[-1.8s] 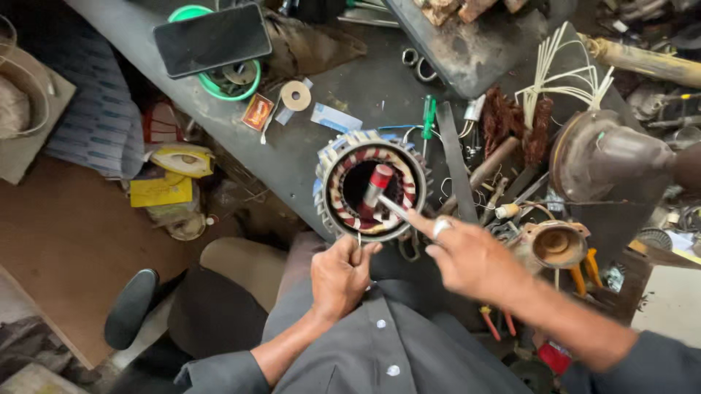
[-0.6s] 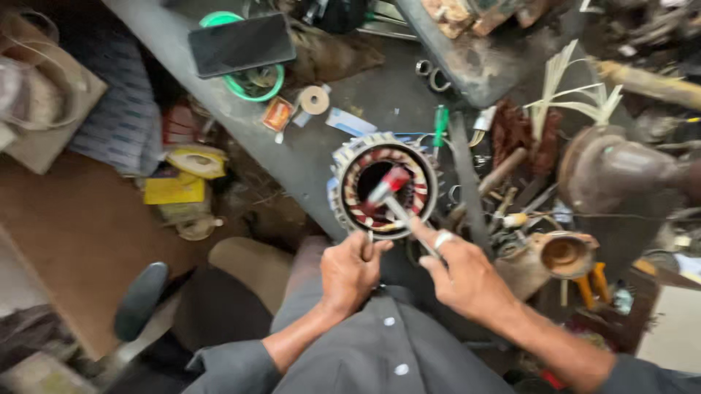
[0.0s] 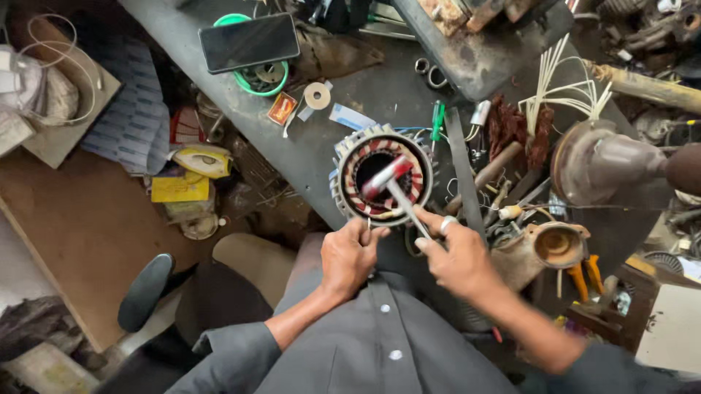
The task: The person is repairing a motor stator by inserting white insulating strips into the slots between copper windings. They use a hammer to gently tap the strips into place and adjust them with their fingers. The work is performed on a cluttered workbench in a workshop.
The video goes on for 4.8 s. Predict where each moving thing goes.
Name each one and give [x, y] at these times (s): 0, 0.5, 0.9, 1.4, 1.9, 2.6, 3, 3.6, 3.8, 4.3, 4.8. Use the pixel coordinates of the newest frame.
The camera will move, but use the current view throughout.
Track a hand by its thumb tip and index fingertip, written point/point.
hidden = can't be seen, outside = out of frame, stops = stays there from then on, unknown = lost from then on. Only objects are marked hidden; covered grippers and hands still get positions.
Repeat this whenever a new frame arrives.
red-tipped hammer with black handle: [412, 214] [410, 220] [408, 220] [432, 221] [425, 225] [413, 221] [395, 233] [501, 262] [497, 268] stops
white insulating strip: [369, 224] [368, 227] [367, 228] [369, 229] [369, 226] [371, 225] [369, 224] [382, 232] [391, 251] [380, 243] [381, 216]
left hand: [383, 231]/[360, 249] [381, 231]/[360, 250] [382, 231]/[358, 249] [383, 231]/[360, 251] [384, 230]/[359, 249] [383, 229]/[361, 248] [386, 231]/[361, 247] [391, 253]/[378, 255] [400, 289]/[391, 284] [375, 198]/[340, 157] [367, 175]/[366, 124]
right hand: [424, 256]/[418, 226] [418, 260]/[414, 228] [418, 242]/[413, 210] [442, 251]/[430, 219] [439, 250]/[427, 214] [427, 244]/[421, 213] [413, 265]/[401, 232] [490, 277]/[504, 256] [462, 270]/[477, 249] [415, 189]/[400, 183] [409, 164]/[391, 170]

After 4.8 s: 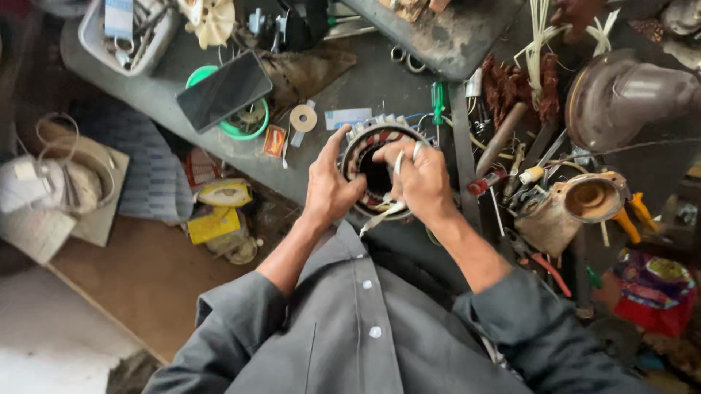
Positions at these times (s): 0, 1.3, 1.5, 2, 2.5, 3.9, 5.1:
white insulating strip: [380, 217] [387, 245] [382, 253] [385, 248] [381, 251] [383, 253] [378, 250]
left hand: [357, 179]/[344, 129] [385, 238]/[381, 244] [387, 242]/[371, 248] [374, 234]/[376, 243] [378, 245]/[382, 252] [375, 247]/[379, 258] [374, 250]/[373, 257]
right hand: [395, 159]/[379, 169] [391, 285]/[398, 273] [384, 285]/[391, 267] [391, 269]/[388, 264] [390, 260]/[384, 262] [390, 261]/[381, 261] [390, 260]/[376, 261]

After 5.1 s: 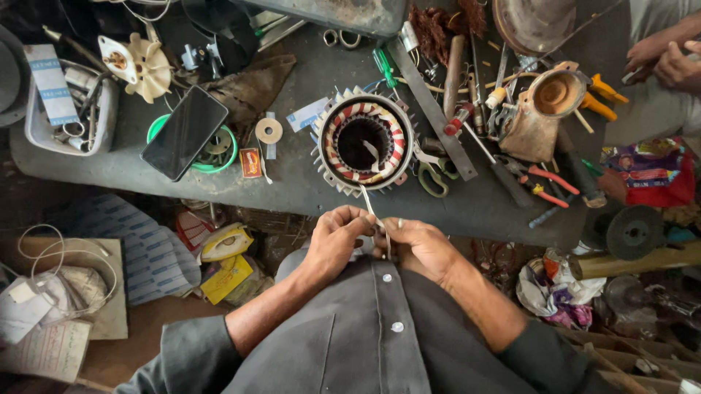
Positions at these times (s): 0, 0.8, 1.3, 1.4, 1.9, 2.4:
white insulating strip: [376, 219] [373, 215] [370, 216] [370, 212] [381, 209] [373, 205]
left hand: [371, 218]/[373, 226] [365, 215]/[364, 220] [365, 212]/[363, 216] [365, 208]/[364, 215] [368, 204]/[368, 206] [350, 198]/[361, 185]
right hand: [390, 221]/[377, 229] [380, 215]/[370, 226] [371, 198]/[367, 192] [370, 197]/[368, 191] [368, 207]/[369, 194] [370, 199]/[374, 191]

